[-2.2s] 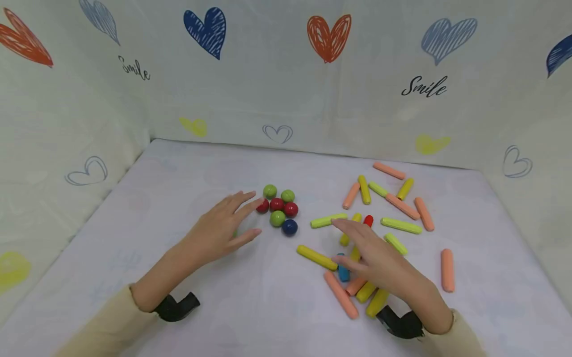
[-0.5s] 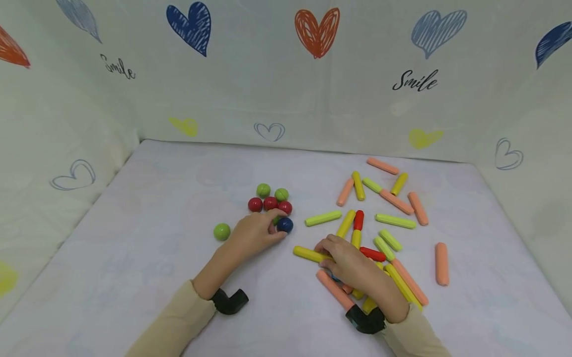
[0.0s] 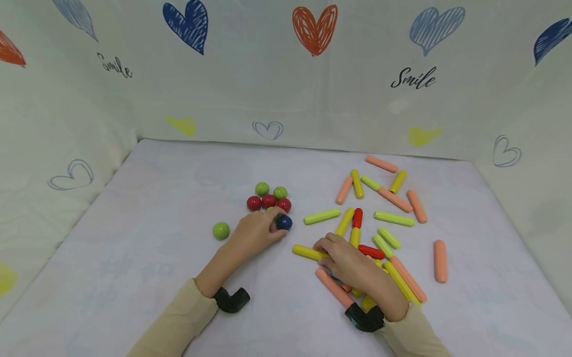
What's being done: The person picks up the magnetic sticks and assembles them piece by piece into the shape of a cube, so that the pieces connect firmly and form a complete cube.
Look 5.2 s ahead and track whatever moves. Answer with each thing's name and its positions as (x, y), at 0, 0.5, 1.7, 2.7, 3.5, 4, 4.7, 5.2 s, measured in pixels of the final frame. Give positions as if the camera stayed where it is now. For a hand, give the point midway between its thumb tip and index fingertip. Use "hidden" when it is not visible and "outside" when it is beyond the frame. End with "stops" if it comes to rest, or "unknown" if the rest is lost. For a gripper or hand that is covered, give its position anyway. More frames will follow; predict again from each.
blue magnetic ball: (283, 222) (277, 228) (261, 250) (260, 251) (263, 255) (259, 259) stops
yellow magnetic stick: (311, 254) (311, 254) (311, 253) (285, 262) stops
left hand: (283, 227) (276, 234) (259, 256) (260, 257) (260, 260) (264, 263) stops
right hand: (315, 259) (315, 259) (314, 259) (288, 270) (294, 267) (290, 266) (290, 252) (287, 209)

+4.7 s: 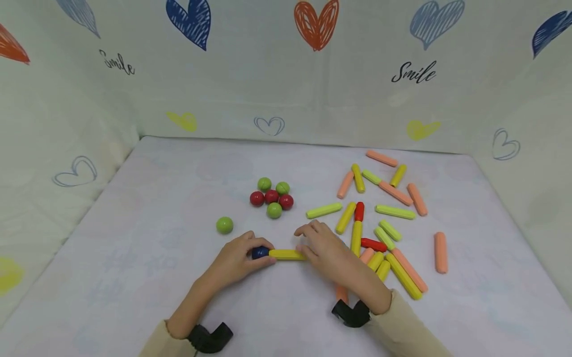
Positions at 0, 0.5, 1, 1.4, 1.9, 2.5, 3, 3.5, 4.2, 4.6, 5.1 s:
red magnetic ball: (286, 201) (286, 201) (285, 201) (286, 201) (280, 204) (283, 205) (308, 226) (316, 264) (328, 252) (325, 250) (328, 254)
right hand: (293, 245) (290, 204) (284, 204) (284, 204) (279, 206) (281, 209) (306, 230) (314, 268) (326, 258) stops

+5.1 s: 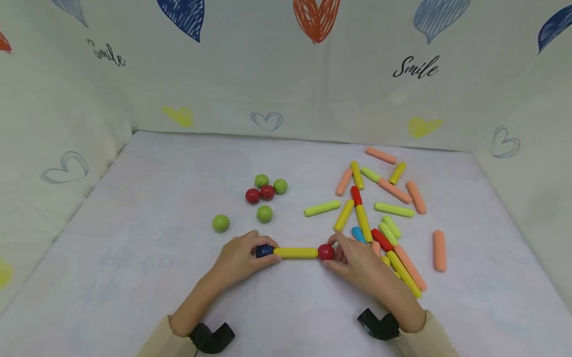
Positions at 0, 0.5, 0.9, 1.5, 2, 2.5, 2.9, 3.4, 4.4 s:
blue magnetic ball: (265, 252) (264, 255) (264, 257) (265, 257) (264, 257) (263, 256) (262, 258) (260, 272) (267, 268)
yellow magnetic stick: (296, 253) (296, 255) (296, 255) (296, 255) (296, 255) (296, 255) (295, 258) (293, 270) (298, 272)
red magnetic ball: (326, 253) (326, 255) (326, 255) (326, 255) (326, 255) (326, 255) (326, 255) (324, 268) (331, 277)
yellow magnetic stick: (344, 215) (344, 215) (344, 215) (347, 220) (347, 217) (335, 219) (326, 230) (322, 241) (326, 243)
left hand: (276, 258) (276, 258) (277, 259) (276, 259) (277, 259) (276, 259) (275, 261) (271, 275) (262, 217)
right hand: (323, 259) (339, 243) (347, 229) (344, 228) (348, 224) (334, 220) (323, 234) (318, 244) (316, 244)

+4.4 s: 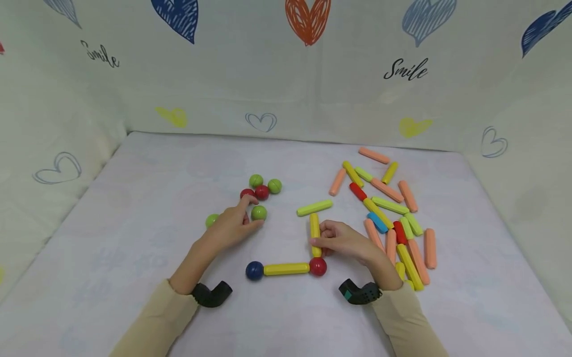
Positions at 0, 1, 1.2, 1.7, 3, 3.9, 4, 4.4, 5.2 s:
green magnetic ball: (259, 213) (300, 206) (304, 207) (371, 251) stops
green magnetic ball: (213, 221) (213, 221) (213, 221) (213, 221) (213, 221) (213, 221) (214, 224) (229, 239) (298, 210)
left hand: (256, 216) (301, 210) (305, 210) (307, 210) (291, 235) (223, 220) (215, 222) (226, 242) (296, 214)

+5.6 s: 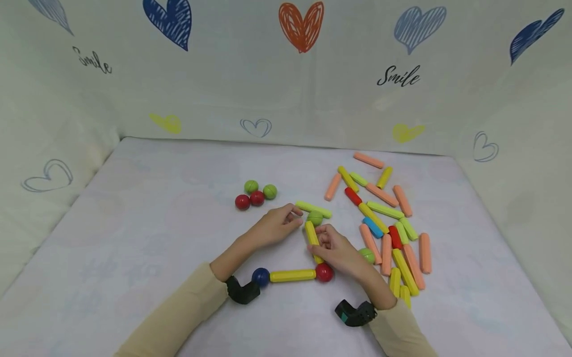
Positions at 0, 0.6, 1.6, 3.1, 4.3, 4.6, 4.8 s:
green magnetic ball: (315, 218) (315, 218) (358, 223) (321, 216) (311, 213) stops
left hand: (300, 220) (318, 213) (358, 224) (313, 217) (308, 215) stops

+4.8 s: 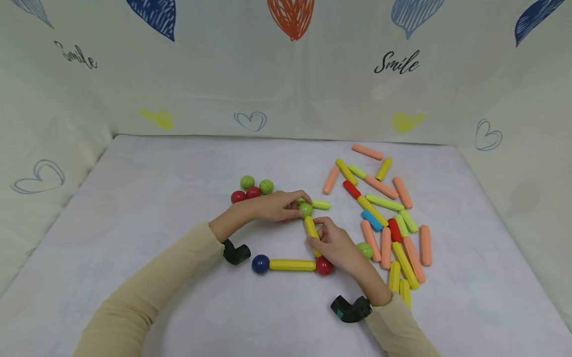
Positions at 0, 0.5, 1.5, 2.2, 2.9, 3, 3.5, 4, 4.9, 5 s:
lime green magnetic stick: (314, 204) (314, 204) (309, 203) (311, 201) (287, 208) (286, 211) (288, 215) stops
left hand: (304, 211) (287, 227) (265, 272) (264, 273) (263, 272) (261, 273) (256, 276) stops
right hand: (307, 232) (310, 231) (324, 203) (322, 205) (301, 213) (300, 215) (300, 217) (303, 214) (361, 246) (362, 249)

